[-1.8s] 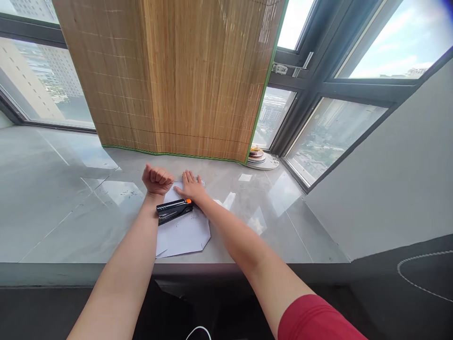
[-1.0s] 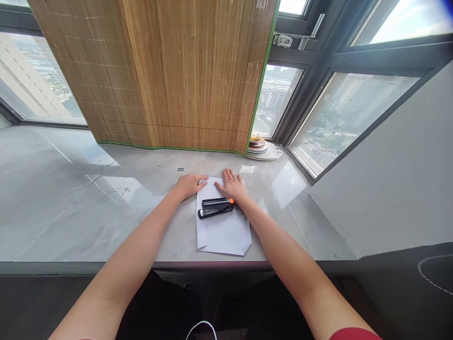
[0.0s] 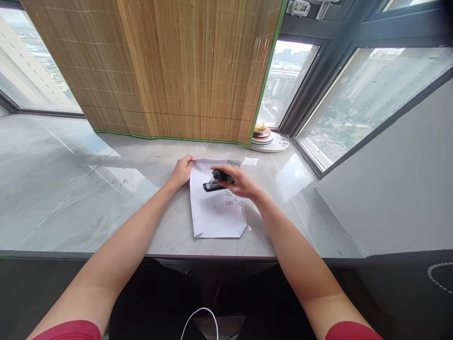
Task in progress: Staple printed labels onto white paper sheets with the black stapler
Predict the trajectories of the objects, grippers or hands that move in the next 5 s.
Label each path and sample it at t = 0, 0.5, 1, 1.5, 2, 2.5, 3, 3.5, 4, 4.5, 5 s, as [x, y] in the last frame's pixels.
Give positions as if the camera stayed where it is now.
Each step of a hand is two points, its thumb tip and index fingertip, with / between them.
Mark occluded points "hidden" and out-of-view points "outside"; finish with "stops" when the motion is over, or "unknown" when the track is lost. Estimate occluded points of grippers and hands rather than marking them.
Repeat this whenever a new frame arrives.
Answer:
black stapler with orange button: [219, 180] [249, 175] [248, 175] [245, 184] [243, 185] [238, 187] [237, 187] [238, 188] [237, 188] [247, 185] [246, 183]
white paper sheets with printed label: [217, 201] [218, 189] [211, 199] [210, 196] stops
left hand: [197, 161]/[198, 165] [191, 159]/[193, 162] [223, 188]/[228, 175] [223, 185]/[225, 175] [221, 203]/[232, 200] [222, 209]/[233, 202] [222, 208]/[234, 202] [222, 208]/[234, 202] [221, 209]/[233, 202] [221, 208]/[232, 203] [219, 202]/[230, 194]
right hand: [220, 181]/[211, 170] [250, 177]/[244, 172] [251, 179]/[243, 174] [246, 189]/[236, 187] [228, 168]/[239, 184] [228, 173]/[234, 185] [233, 176]/[234, 185] [235, 179]/[235, 186] [235, 179]/[234, 186] [232, 180]/[233, 186] [236, 192]/[243, 187]

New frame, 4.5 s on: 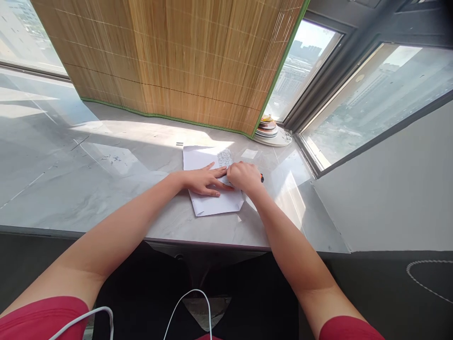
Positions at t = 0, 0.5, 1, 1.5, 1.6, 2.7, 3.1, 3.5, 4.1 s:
black stapler with orange button: [246, 177] [247, 174] [247, 159] [218, 162] [217, 163] [226, 167] stops
white paper sheets with printed label: [212, 182] [212, 183] [215, 186] [218, 191] [218, 194] [221, 189] stops
left hand: [220, 197]/[231, 192] [219, 190]/[230, 184] [219, 194]/[232, 191] [222, 196]/[233, 199] [222, 196]/[232, 199] [207, 143]/[199, 165] [206, 142]/[199, 165] [204, 139]/[198, 163] [196, 136]/[197, 159]
right hand: [233, 170]/[233, 176] [237, 182]/[244, 178] [243, 155]/[248, 157] [214, 164]/[216, 158] [214, 165]/[214, 159] [241, 168]/[233, 163] stops

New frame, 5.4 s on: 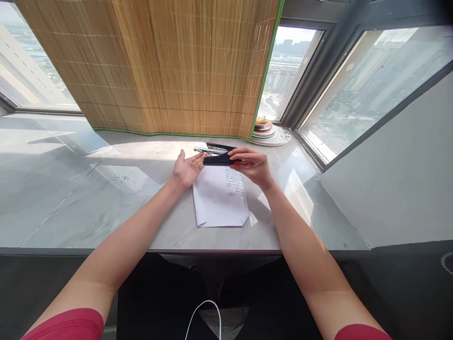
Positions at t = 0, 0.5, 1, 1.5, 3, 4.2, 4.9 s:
black stapler with orange button: [221, 155] [228, 150] [223, 169] [216, 172] stops
short strip of metal staples: hidden [186, 160] [187, 156] [201, 164] [209, 168] [200, 171] [199, 173]
left hand: [182, 149]/[202, 150] [179, 146]/[190, 145] [169, 139]/[188, 138] [195, 150]/[208, 146] [200, 149]/[217, 148] [204, 153]/[204, 163] [206, 155]/[206, 165]
right hand: [230, 167]/[230, 161] [241, 155]/[241, 150] [233, 163]/[233, 161] [230, 156]/[229, 155] [212, 168]/[205, 165] [203, 174]/[195, 172] [205, 173]/[197, 173]

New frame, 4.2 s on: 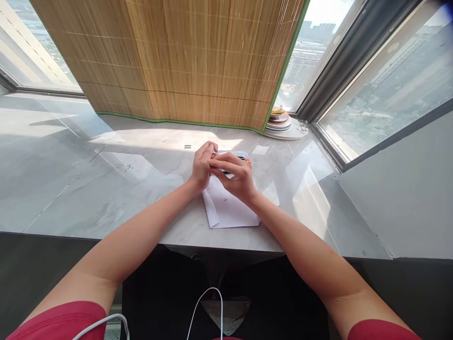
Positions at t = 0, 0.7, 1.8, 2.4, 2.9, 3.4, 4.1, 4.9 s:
short strip of metal staples: [212, 163] [210, 165] [207, 172] [214, 166] [212, 166] [211, 168] stops
right hand: [214, 167]/[205, 164] [216, 165]/[207, 166] [215, 172]/[207, 176] [220, 167]/[214, 168] [217, 168]/[211, 169] [216, 169]/[208, 170] stops

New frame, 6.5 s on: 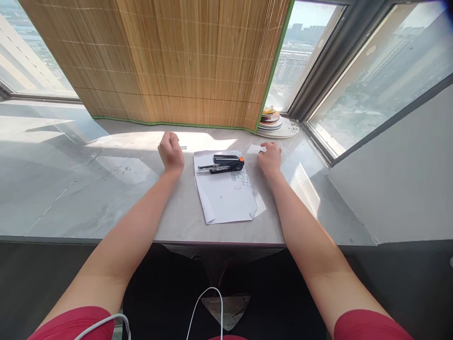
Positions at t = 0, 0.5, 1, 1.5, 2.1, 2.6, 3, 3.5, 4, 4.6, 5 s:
black stapler with orange button: [226, 163] [228, 164] [228, 162] [234, 155] [232, 156] [233, 158] [234, 158] [238, 157] [241, 155] [245, 154] [245, 154]
short strip of metal staples: [183, 147] [189, 151] [193, 150] [209, 147] [213, 154] [213, 157] [213, 157] [214, 157] [214, 156] [219, 156] [222, 156]
right hand: [263, 153]/[258, 147] [221, 167]/[218, 156] [222, 166]/[219, 157] [228, 158]/[226, 151] [228, 161]/[225, 153] [228, 161]/[225, 154] [228, 161]/[225, 154] [230, 160]/[228, 153] [232, 159]/[232, 151] stops

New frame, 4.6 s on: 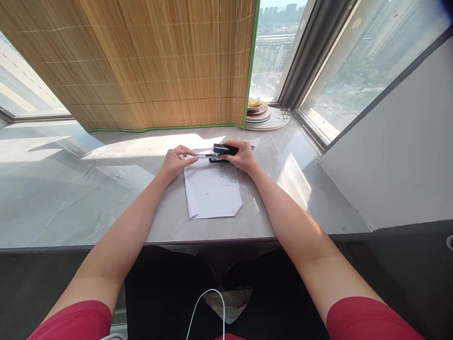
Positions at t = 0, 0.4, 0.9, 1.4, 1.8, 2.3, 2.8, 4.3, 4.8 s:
black stapler with orange button: [224, 152] [224, 152] [219, 155] [216, 157] [216, 157] [215, 156] [215, 156] [245, 181] [246, 181]
white paper sheets with printed label: [212, 186] [212, 186] [212, 186] [212, 186] [212, 186] [212, 186] [212, 186] [202, 183] [205, 186]
left hand: [199, 159]/[197, 155] [200, 158]/[198, 156] [205, 159]/[202, 157] [206, 160]/[202, 160] [206, 161]/[202, 161] [206, 161]/[202, 161] [206, 160]/[202, 160] [222, 190]/[229, 172] [230, 193]/[234, 174]
right hand: [220, 155]/[220, 147] [220, 156]/[218, 147] [214, 159]/[212, 153] [210, 162]/[209, 154] [209, 161]/[208, 154] [209, 161]/[208, 154] [210, 161]/[209, 154] [242, 185]/[241, 176] [243, 182]/[240, 173]

